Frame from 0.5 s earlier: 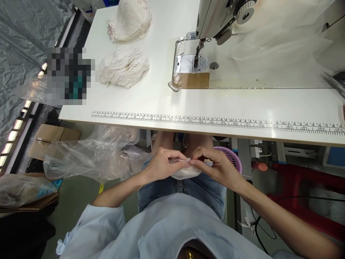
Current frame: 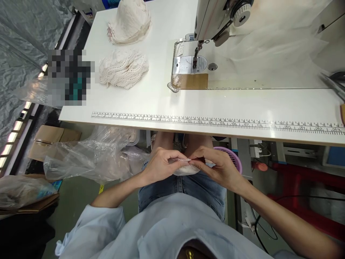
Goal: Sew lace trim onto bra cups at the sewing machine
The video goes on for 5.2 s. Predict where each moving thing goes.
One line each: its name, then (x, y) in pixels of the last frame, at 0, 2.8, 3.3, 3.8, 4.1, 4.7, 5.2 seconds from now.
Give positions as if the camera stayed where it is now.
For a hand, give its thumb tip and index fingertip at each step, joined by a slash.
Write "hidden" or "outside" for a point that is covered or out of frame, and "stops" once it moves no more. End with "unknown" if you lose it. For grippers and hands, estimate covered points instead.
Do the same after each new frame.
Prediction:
red and yellow handled scissors: (339, 90) (236, 178) (234, 177) (237, 176) (232, 176) (231, 176) (268, 157)
left hand: (189, 162)/(189, 162) (196, 164)/(195, 163) (196, 165)/(194, 165) (196, 164)/(194, 163) (195, 167)/(193, 165) (196, 167)/(193, 165) (192, 163)/(194, 153)
right hand: (193, 163)/(189, 162) (239, 185)/(231, 170) (236, 186)/(233, 170) (237, 184)/(233, 168) (235, 184)/(229, 170) (234, 185)/(230, 171) (264, 168)/(260, 151)

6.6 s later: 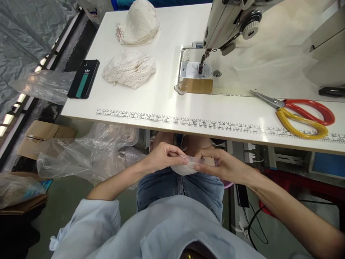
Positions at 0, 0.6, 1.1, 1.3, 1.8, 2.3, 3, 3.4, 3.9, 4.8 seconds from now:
lace-trimmed sheer bra cup: (185, 167) (183, 165) (179, 164) (176, 168) (176, 169) (167, 150) (175, 163) (177, 165) (180, 167) (178, 164)
left hand: (190, 162)/(188, 161) (186, 157)/(186, 159) (173, 154)/(172, 156) (173, 167)/(175, 163) (169, 171)/(170, 168) (169, 141)/(163, 146) (173, 162)/(169, 165) (172, 164)/(172, 166) (178, 167)/(175, 167) (175, 169)/(176, 163)
right hand: (194, 167)/(196, 169) (194, 163)/(193, 167) (189, 166)/(190, 170) (182, 167)/(188, 171) (183, 170)/(187, 171) (170, 157)/(164, 149) (187, 160)/(185, 167) (183, 169)/(180, 166) (188, 151)/(187, 157) (183, 166)/(185, 165)

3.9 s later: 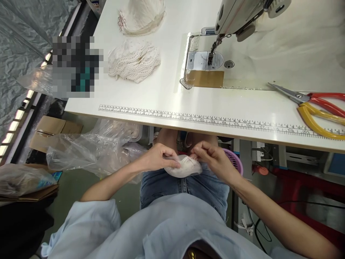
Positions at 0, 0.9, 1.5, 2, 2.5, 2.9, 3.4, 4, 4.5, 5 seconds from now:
left hand: (182, 166)/(179, 166) (180, 167)/(180, 161) (183, 165)/(183, 165) (179, 165)/(181, 164) (178, 166)/(183, 167) (176, 173)/(183, 167) (185, 170)/(187, 165) (179, 170)/(184, 167) stops
right hand: (193, 150)/(192, 156) (188, 165)/(191, 163) (187, 166)/(185, 163) (193, 163)/(194, 163) (196, 165)/(196, 164) (195, 164)/(196, 164) (191, 164)/(192, 165) (197, 168)/(196, 169) stops

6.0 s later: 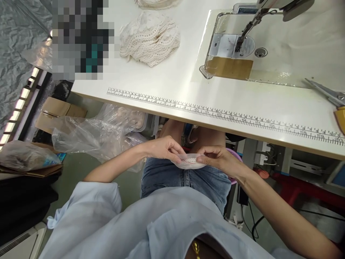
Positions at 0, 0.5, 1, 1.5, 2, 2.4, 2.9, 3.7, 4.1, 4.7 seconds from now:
lace-trimmed sheer bra cup: (189, 162) (189, 165) (193, 154) (194, 160) (180, 144) (183, 150) (182, 152) (189, 142) (213, 115) (248, 145)
sheer lace cup piece: hidden hidden hidden hidden hidden hidden hidden hidden (148, 97) (146, 78)
left hand: (182, 164)/(189, 161) (185, 163)/(188, 163) (190, 165)/(191, 164) (198, 159)/(200, 139) (183, 143)/(177, 144) (178, 147)/(167, 146) (179, 149)/(169, 146) (190, 125)/(180, 134) (161, 55)/(151, 71) (229, 117)/(238, 105)
right hand: (196, 160)/(195, 161) (197, 165)/(197, 165) (199, 155)/(196, 154) (203, 154)/(205, 166) (187, 147)/(187, 140) (201, 146)/(197, 153) (194, 154)/(194, 156) (219, 136)/(212, 142) (277, 105)/(254, 124) (287, 118)/(269, 139)

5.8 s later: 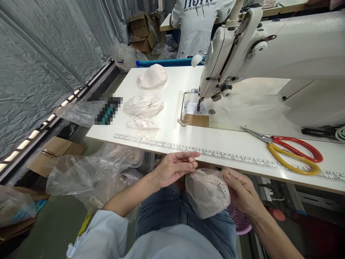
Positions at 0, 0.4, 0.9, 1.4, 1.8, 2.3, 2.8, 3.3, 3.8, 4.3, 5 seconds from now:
lace-trimmed sheer bra cup: (207, 191) (208, 191) (207, 195) (199, 185) (193, 188) (197, 185) (205, 190) (206, 191) (209, 198) (208, 201) (204, 203)
left hand: (194, 166)/(198, 154) (194, 167)/(199, 153) (189, 169)/(194, 167) (199, 182)/(200, 183) (201, 186)/(198, 188) (204, 183)/(197, 185) (213, 185)/(202, 187) (212, 188)/(201, 189) (209, 190)/(200, 198) (213, 203)/(198, 202) (208, 199)/(193, 204)
right hand: (224, 173)/(227, 187) (224, 172)/(227, 187) (223, 176)/(227, 190) (211, 181)/(208, 177) (203, 187)/(201, 187) (229, 191)/(222, 196) (225, 196)/(218, 193) (245, 200)/(249, 209) (217, 207)/(220, 209) (216, 206)/(221, 215) (211, 206)/(213, 213)

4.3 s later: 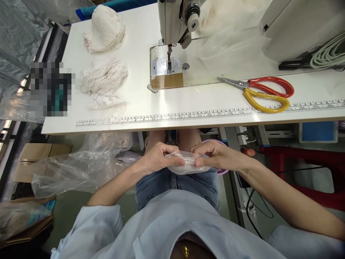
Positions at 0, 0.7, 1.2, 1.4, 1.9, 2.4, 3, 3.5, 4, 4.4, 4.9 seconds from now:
lace-trimmed sheer bra cup: (187, 163) (183, 165) (181, 166) (182, 166) (172, 172) (166, 152) (161, 102) (163, 80) (164, 62) (163, 63) (162, 67)
left hand: (190, 163)/(178, 166) (185, 161)/(174, 169) (180, 168)/(177, 167) (181, 167)/(179, 166) (186, 166)/(182, 164) (174, 128)/(170, 131) (162, 79)/(164, 87) (158, 63)/(164, 72) (160, 74)/(167, 82) (161, 80)/(164, 88) (158, 47)/(165, 59)
right hand: (193, 165)/(199, 170) (189, 165)/(192, 170) (193, 170)/(192, 171) (202, 172)/(199, 174) (187, 157)/(178, 154) (192, 136)/(183, 141) (173, 86)/(172, 91) (180, 71)/(172, 72) (173, 77)/(173, 75) (173, 78)/(172, 76) (174, 76)/(173, 75)

